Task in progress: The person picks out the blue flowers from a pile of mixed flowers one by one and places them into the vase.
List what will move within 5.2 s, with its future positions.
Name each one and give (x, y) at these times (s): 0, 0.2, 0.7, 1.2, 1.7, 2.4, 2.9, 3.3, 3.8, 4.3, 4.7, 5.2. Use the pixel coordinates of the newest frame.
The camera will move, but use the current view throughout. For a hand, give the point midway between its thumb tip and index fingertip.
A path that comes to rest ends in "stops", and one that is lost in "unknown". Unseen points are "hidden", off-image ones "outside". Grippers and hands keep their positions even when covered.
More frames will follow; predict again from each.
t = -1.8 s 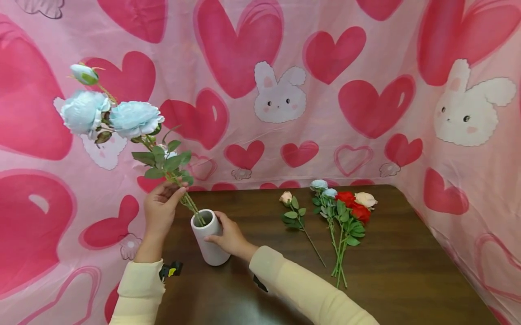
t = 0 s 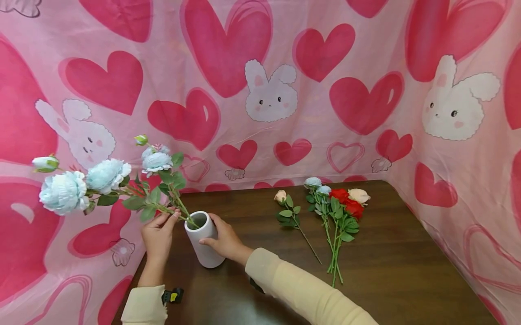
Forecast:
light blue flower stem with bud: (126, 190) (130, 191) (138, 188) (141, 189) (140, 191) (137, 195) stops
left hand: (173, 211) (177, 214) (181, 217) (183, 220) (182, 221) (182, 221) (189, 223) (197, 226) stops

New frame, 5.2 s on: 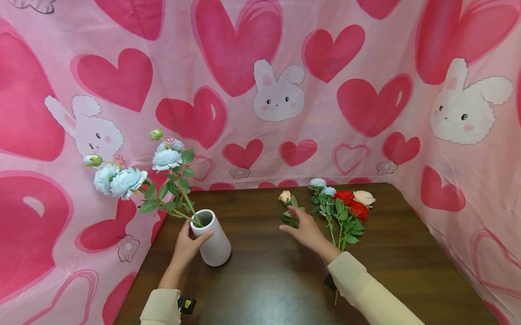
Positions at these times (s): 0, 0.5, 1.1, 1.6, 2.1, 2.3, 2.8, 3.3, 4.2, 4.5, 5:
red rose stem: (345, 225) (345, 225) (345, 225) (345, 225) (345, 223) (345, 223) (346, 224) (353, 224) (358, 222) stops
right hand: (284, 218) (326, 226) (344, 245) (341, 254) (342, 257) (343, 259) (343, 260) (357, 257) (368, 258) (366, 248) (346, 258)

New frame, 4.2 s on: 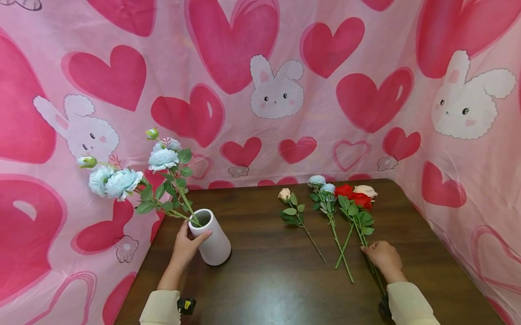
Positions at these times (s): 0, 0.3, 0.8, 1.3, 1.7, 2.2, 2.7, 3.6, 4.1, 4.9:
light blue flower stem with bud: (331, 214) (331, 214) (331, 214) (330, 214) (330, 214) (329, 214) (327, 215) (321, 209) (316, 193) (317, 166)
right hand: (368, 255) (367, 245) (346, 256) (348, 256) (349, 257) (342, 255) (335, 255) (332, 252) (329, 244) (324, 226)

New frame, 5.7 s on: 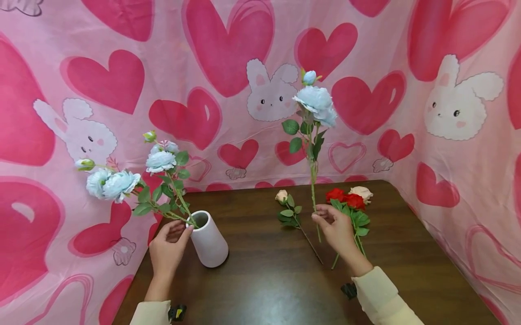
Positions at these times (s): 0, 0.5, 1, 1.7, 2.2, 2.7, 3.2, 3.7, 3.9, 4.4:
light blue flower stem with bud: (311, 150) (302, 148) (290, 150) (267, 156) (263, 156) (260, 161) (252, 161) (219, 153) (204, 150) (172, 144)
left hand: (184, 226) (210, 211) (254, 200) (274, 197) (271, 200) (269, 200) (262, 196) (232, 188) (218, 183) (189, 178)
right hand: (315, 213) (307, 211) (295, 212) (276, 218) (270, 221) (267, 222) (262, 224) (254, 231) (245, 235) (221, 241)

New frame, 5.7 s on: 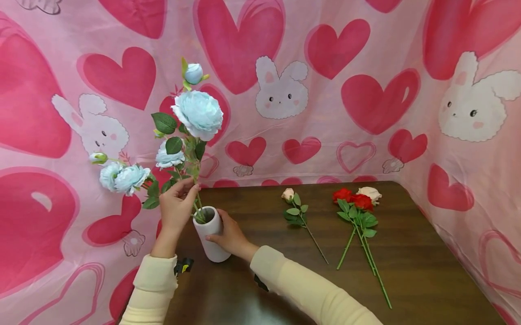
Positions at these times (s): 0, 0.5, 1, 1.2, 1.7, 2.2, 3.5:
light blue flower stem with bud: (190, 153) (196, 153) (199, 153) (198, 155) (199, 160) (204, 162) (205, 164)
left hand: (195, 183) (196, 188) (199, 195) (198, 197) (199, 200) stops

